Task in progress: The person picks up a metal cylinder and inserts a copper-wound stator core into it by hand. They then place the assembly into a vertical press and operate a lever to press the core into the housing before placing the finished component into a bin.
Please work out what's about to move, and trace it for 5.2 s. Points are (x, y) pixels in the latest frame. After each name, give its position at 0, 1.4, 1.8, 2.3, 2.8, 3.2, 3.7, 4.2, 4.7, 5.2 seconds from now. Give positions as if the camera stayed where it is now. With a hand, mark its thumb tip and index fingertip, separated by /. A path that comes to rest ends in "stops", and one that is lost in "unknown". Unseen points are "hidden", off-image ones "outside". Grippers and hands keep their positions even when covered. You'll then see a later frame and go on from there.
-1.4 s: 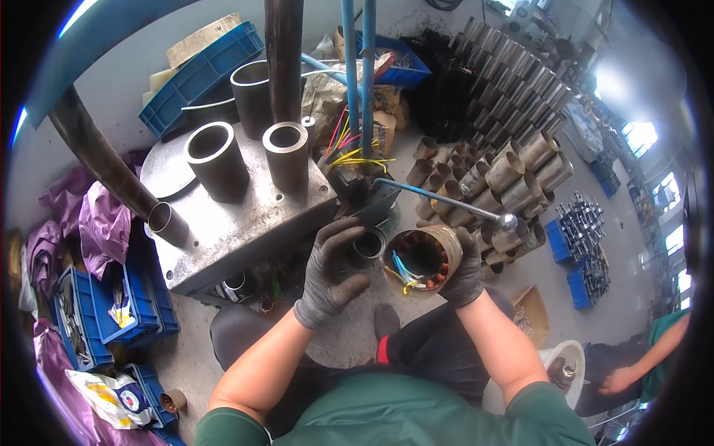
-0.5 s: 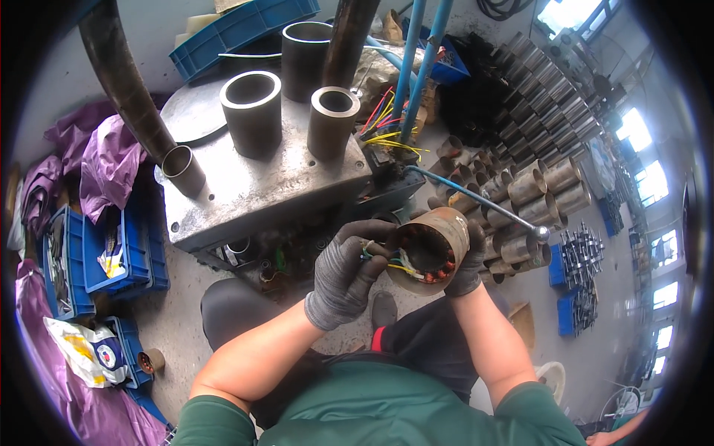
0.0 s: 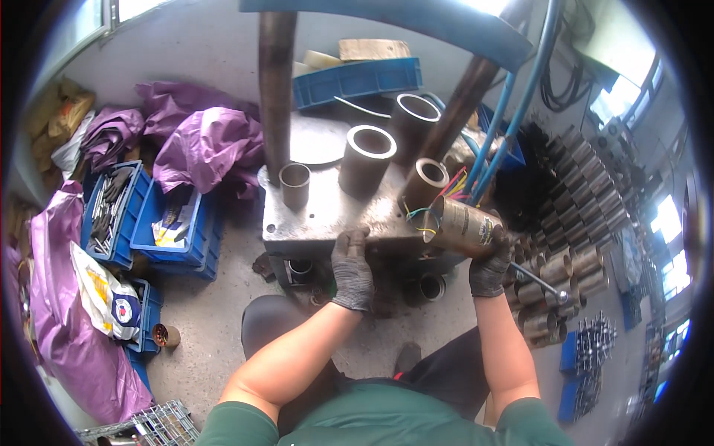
tarnished metal motor housing: (462, 227) (377, 130) stops
thick-walled steel pressing cylinder: (423, 186) (423, 186) (423, 186) (423, 186) (423, 186) (423, 186) (429, 186) (408, 224) (419, 72) (397, 66)
blue press lever with ball knob: (524, 273) (524, 273) (524, 273) (524, 273) (524, 273) (528, 261) (561, 233) (551, 231) (561, 259) (557, 258)
left hand: (364, 233)/(372, 234) (412, 252)/(414, 255) (414, 259)/(412, 260) (431, 294)/(430, 283) (424, 298)/(425, 284) (412, 282)/(412, 266) (429, 204)/(398, 168) (416, 223)/(405, 201) (411, 84)/(391, 58) (399, 68)/(392, 59)
right hand: (501, 229)/(489, 212) (367, 99)/(385, 90) (351, 103)/(369, 93) (360, 101)/(381, 94) (498, 239)/(490, 220) (537, 284)/(540, 276) (557, 189)/(559, 185) (546, 184)/(548, 183) (547, 241)/(548, 239) (537, 247)/(538, 243)

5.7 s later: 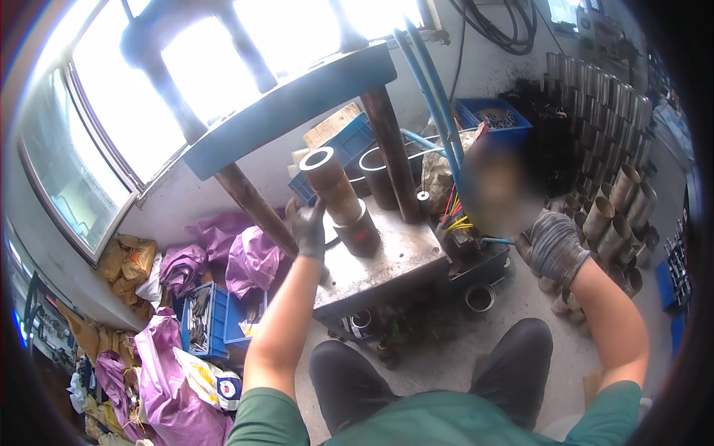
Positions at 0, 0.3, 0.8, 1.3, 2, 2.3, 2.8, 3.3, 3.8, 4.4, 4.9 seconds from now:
thick-walled steel pressing cylinder: (324, 171) (324, 171) (324, 171) (332, 168) (329, 170) (330, 172) (332, 172) (333, 172) (342, 175) hidden hidden
small thin-walled steel tube: (313, 265) (311, 263) (296, 160) (311, 140) (307, 147) (310, 150) (312, 155) (316, 159) (324, 164) (297, 166) hidden
blue press lever with ball knob: (508, 242) (506, 244) (504, 250) (514, 276) (511, 274) (511, 274) (511, 275) (511, 274) (516, 274) hidden hidden
left hand: (327, 204)/(299, 199) (327, 260)/(298, 265) (317, 158)/(303, 153) (333, 150)/(307, 153) (328, 150)/(300, 152) (330, 151)/(302, 153) (334, 159)/(306, 159) (338, 165)/(306, 161) (343, 167)/(314, 163) (312, 168)/(296, 162) unknown
right hand: (524, 235)/(523, 222) (519, 248)/(523, 240) (513, 283)/(513, 272) (522, 329)/(529, 325) (520, 324)/(531, 325) (519, 324)/(532, 325) (519, 323)/(532, 324) (520, 322)/(533, 324) (521, 324)/(533, 326) (499, 233)/(503, 224) (491, 262)/(490, 258)

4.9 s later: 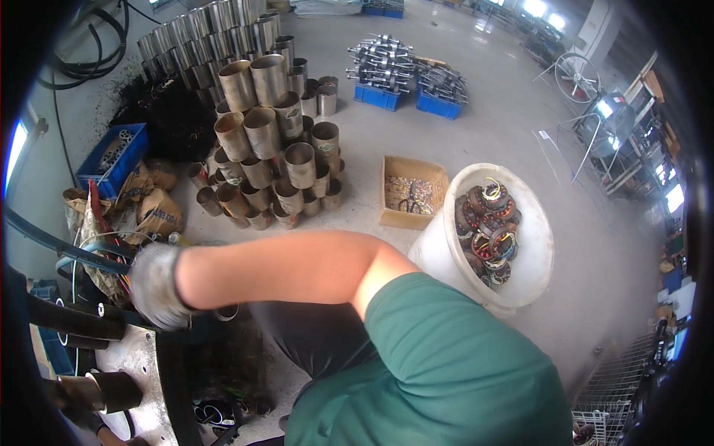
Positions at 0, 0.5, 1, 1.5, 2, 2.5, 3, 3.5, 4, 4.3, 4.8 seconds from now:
blue press lever with ball knob: hidden (173, 284) (189, 286) (192, 284) (188, 281) (189, 283) (191, 281) (136, 279) hidden hidden hidden
right hand: (165, 314)/(163, 310) (213, 327)/(213, 321) (234, 319)/(232, 314) (233, 313)/(236, 302) (228, 306)/(230, 297) (228, 305)/(231, 297) (228, 304)/(227, 295) (83, 256)/(84, 246) (51, 237)/(59, 224) (61, 243)/(65, 232) (49, 235)/(60, 229)

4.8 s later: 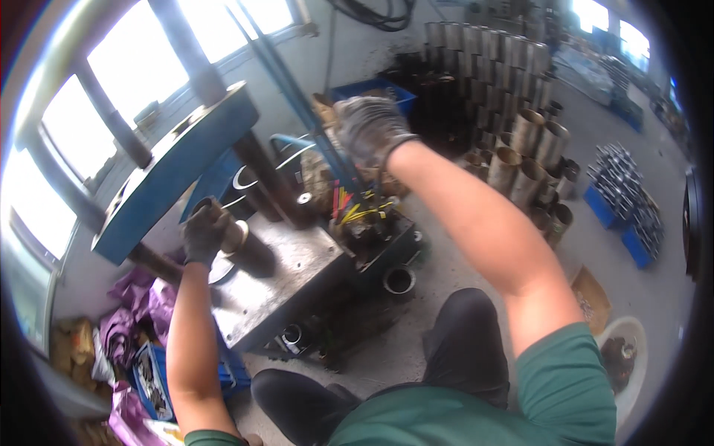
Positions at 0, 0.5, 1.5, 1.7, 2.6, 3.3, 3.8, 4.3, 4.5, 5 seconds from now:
tarnished metal motor housing: (224, 229) (219, 228) (221, 296) (224, 296) (208, 326) hidden hidden hidden hidden hidden
large dark steel support sleeve: (252, 254) (252, 254) (252, 254) (252, 254) (252, 254) (252, 254) (252, 254) (249, 257) (255, 251) (279, 249)
blue press lever with ball knob: hidden (381, 190) (385, 258) stops
left hand: (224, 215)/(212, 207) (224, 220)/(218, 212) (235, 292)/(228, 285) (240, 295)/(234, 287) (249, 310)/(203, 304) (123, 385)/(94, 384) (275, 291)/(258, 285) (273, 276)/(270, 270) (265, 274)/(263, 271) (254, 268)/(246, 264)
right hand: (335, 114)/(345, 119) (356, 115)/(363, 113) (346, 315)/(334, 302) (345, 331)/(334, 322) (355, 344)/(350, 341) (362, 347)/(353, 340) (349, 311)/(337, 302) (237, 255)/(222, 229) (238, 252)/(227, 226) (291, 245)/(285, 214)

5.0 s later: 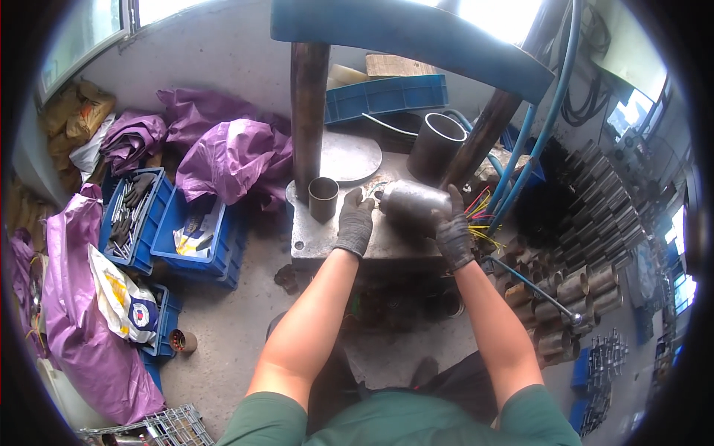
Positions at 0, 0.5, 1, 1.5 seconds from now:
copper-wound stator core: hidden (404, 219) (387, 229) (349, 234)
large dark steel support sleeve: (415, 205) (438, 225) (436, 223) (419, 183)
left hand: (371, 199)/(360, 187) (408, 213)/(396, 194) (373, 221)/(353, 205) (319, 221)/(306, 209)
right hand: (432, 212)/(449, 185) (459, 227)/(461, 199) (455, 220)/(451, 215) (420, 197)/(429, 187)

